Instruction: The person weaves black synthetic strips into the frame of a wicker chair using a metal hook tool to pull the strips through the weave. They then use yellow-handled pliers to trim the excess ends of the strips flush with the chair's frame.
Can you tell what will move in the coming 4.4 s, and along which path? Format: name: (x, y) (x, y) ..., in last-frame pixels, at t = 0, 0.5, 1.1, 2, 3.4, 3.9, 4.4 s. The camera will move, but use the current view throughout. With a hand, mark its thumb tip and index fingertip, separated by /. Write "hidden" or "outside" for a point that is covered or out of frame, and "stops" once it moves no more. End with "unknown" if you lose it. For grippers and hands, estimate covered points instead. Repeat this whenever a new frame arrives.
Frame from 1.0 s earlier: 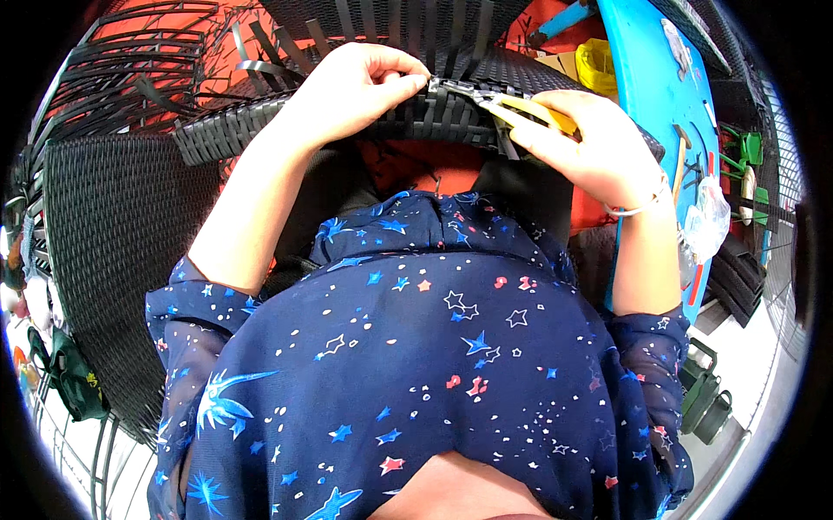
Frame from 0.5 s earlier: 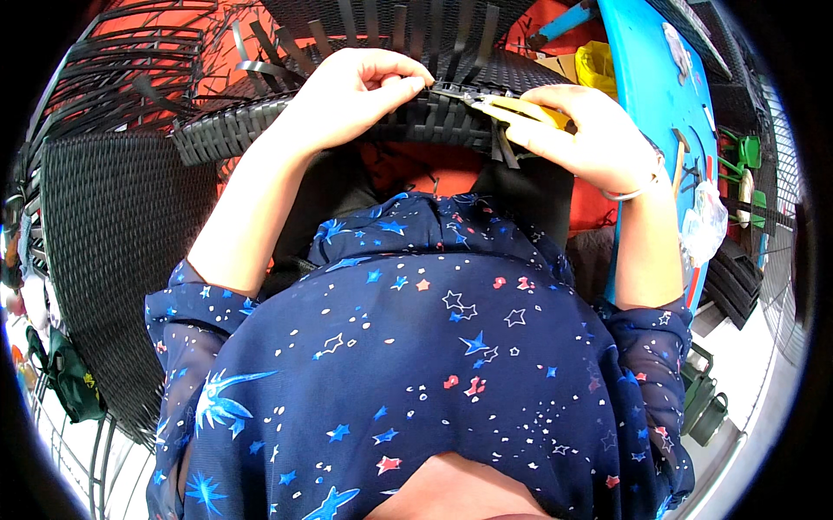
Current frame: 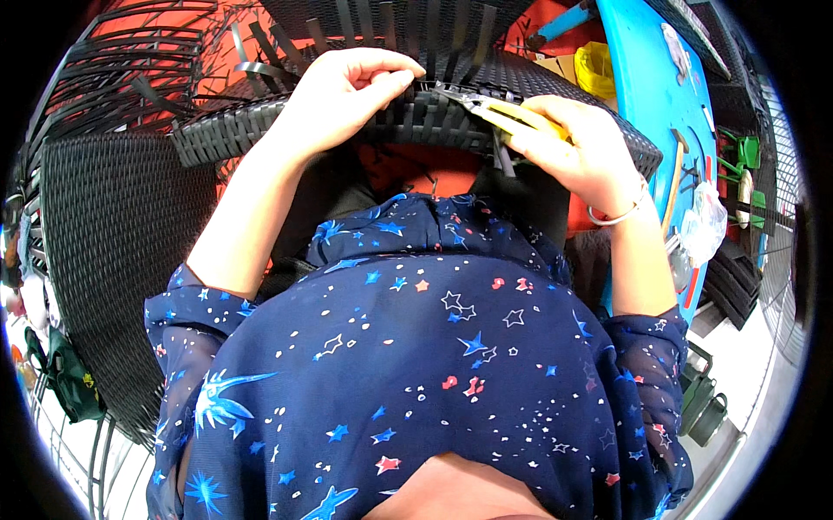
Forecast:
yellow-handled pliers: (502, 113) (551, 131) (538, 111) (523, 135) (521, 96) (517, 94) (511, 96)
left hand: (408, 82)/(417, 78) (426, 97)/(423, 84) (431, 107)/(426, 83) (451, 113)/(446, 89) (424, 162)/(432, 137) stops
right hand: (509, 145)/(521, 113) (550, 173)/(572, 102) (548, 144)/(564, 109) (547, 178)/(553, 125) (555, 124)/(547, 63) (557, 118)/(542, 59) (545, 125)/(538, 63)

